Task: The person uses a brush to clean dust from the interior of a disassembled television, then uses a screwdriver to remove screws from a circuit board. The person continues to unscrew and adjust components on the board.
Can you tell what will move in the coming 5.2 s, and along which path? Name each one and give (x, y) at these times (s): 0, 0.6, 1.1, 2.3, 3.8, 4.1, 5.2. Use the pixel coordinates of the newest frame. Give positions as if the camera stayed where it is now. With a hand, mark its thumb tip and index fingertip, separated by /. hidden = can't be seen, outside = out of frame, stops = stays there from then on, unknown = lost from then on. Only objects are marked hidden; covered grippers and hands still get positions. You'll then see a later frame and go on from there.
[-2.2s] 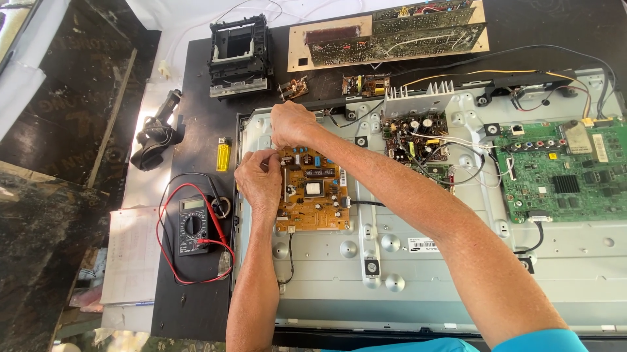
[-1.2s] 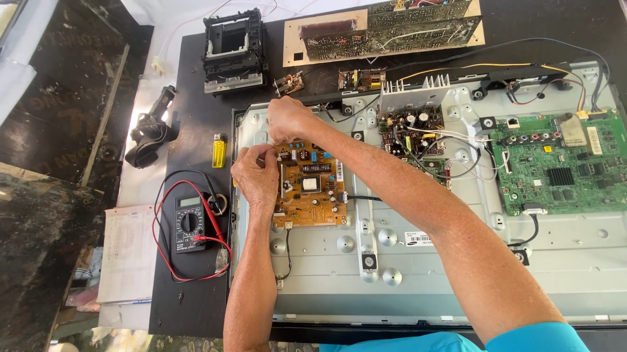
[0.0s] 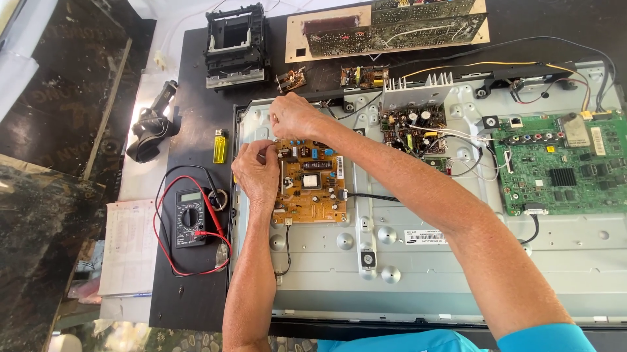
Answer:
small clear-handled screwdriver: (274, 121) (281, 98) (291, 94) (270, 117) hidden hidden hidden
left hand: (272, 148)/(272, 144) (272, 148)/(267, 136) (271, 147)/(272, 136) (270, 145)/(270, 140) (272, 138)/(275, 156) (274, 138)/(275, 156) (268, 140)/(267, 160)
right hand: (281, 129)/(278, 132) (265, 104)/(264, 103) (284, 104)/(285, 99) (259, 125)/(262, 117) (235, 129)/(230, 119) (235, 125)/(218, 115) (237, 131)/(245, 116)

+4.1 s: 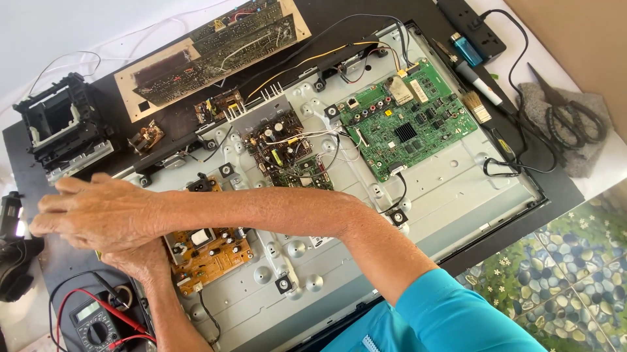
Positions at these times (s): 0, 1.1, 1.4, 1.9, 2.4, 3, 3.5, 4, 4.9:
left hand: (141, 209)/(150, 226) (139, 211)/(147, 232) (139, 209)/(148, 224) (139, 213)/(139, 214) (141, 211)/(138, 215) (132, 219)/(139, 221) (132, 220)/(140, 224) (133, 219)/(139, 230) (138, 214)/(141, 219)
right hand: (70, 225)/(35, 229) (77, 229)/(75, 212) (69, 226)/(66, 218) (78, 213)/(61, 197) (71, 219)/(63, 207) (64, 223)/(61, 214) (73, 221)/(59, 218) (69, 228)/(42, 231) (75, 226)/(81, 209)

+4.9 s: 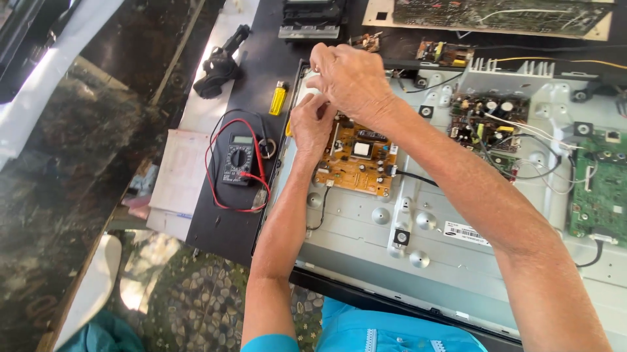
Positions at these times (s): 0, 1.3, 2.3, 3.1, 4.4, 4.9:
small clear-handled screwdriver: (318, 76) (317, 78) (324, 74) hidden (324, 71) (329, 64)
right hand: (306, 78)/(324, 67) (319, 65)/(313, 68) (321, 71)/(309, 56) (310, 70)/(318, 68) (309, 77)/(335, 69) (327, 63)/(337, 61)

